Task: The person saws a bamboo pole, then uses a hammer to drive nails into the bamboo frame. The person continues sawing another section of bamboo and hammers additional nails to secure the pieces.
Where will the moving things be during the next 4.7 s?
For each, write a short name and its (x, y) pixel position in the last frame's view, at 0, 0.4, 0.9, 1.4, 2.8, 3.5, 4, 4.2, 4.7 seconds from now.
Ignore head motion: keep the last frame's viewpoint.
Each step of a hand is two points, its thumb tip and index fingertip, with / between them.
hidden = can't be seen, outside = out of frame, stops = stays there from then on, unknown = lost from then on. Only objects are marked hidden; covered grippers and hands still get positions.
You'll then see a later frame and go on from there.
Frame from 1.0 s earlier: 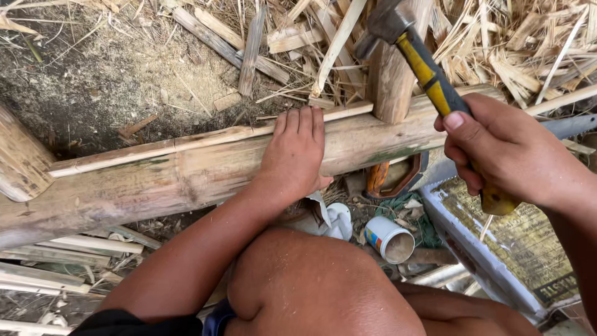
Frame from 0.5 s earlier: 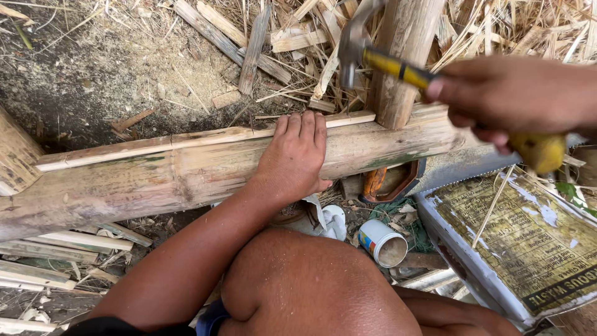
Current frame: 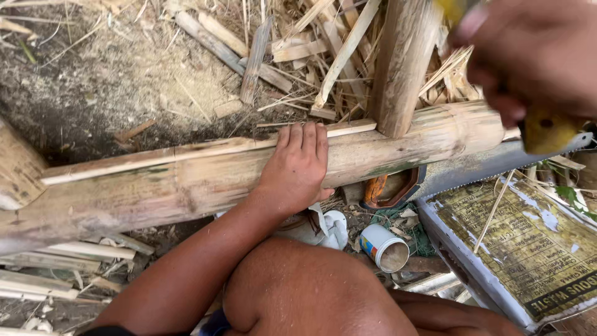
yellow and black claw hammer: (494, 61) (527, 66) (530, 80) (484, 86) (454, 31) (379, 32) (467, 31) (329, 122) (331, 115)
left hand: (328, 195)/(319, 125) (327, 193)/(318, 124) (330, 191)/(321, 123) (330, 190)/(320, 121) (280, 191)/(227, 128) (280, 189)/(225, 129) (280, 187)/(224, 128) (280, 187)/(225, 126) (280, 186)/(222, 123)
right hand: (472, 62)/(467, 84) (459, 88)/(456, 106) (439, 84)/(438, 102) (462, 83)/(470, 107) outside/(395, 12) (378, 57)/(375, 81) (375, 54)/(370, 79) (339, 118)/(355, 143) (338, 120)/(357, 147)

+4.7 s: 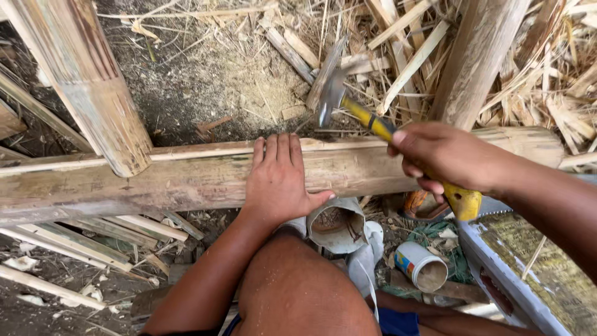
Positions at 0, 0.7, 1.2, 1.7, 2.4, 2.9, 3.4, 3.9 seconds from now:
yellow and black claw hammer: (390, 133) (371, 131) (379, 137) stops
hand saw with orange and black handle: (494, 205) (494, 205) (550, 208) (531, 237) stops
long thin bamboo strip: (578, 160) (578, 160) (578, 160) (578, 160) (556, 202) outside outside outside
left hand: (334, 194)/(289, 136) (333, 194)/(302, 131) (335, 198)/(319, 141) (341, 198)/(326, 135) (337, 170)/(325, 129) (531, 193)/(530, 161) outside outside
right hand: (394, 138)/(410, 164) (376, 157)/(384, 132) (412, 208)/(435, 199) (424, 251)/(434, 244) (450, 210)/(448, 195) (359, 191)/(362, 185) outside outside

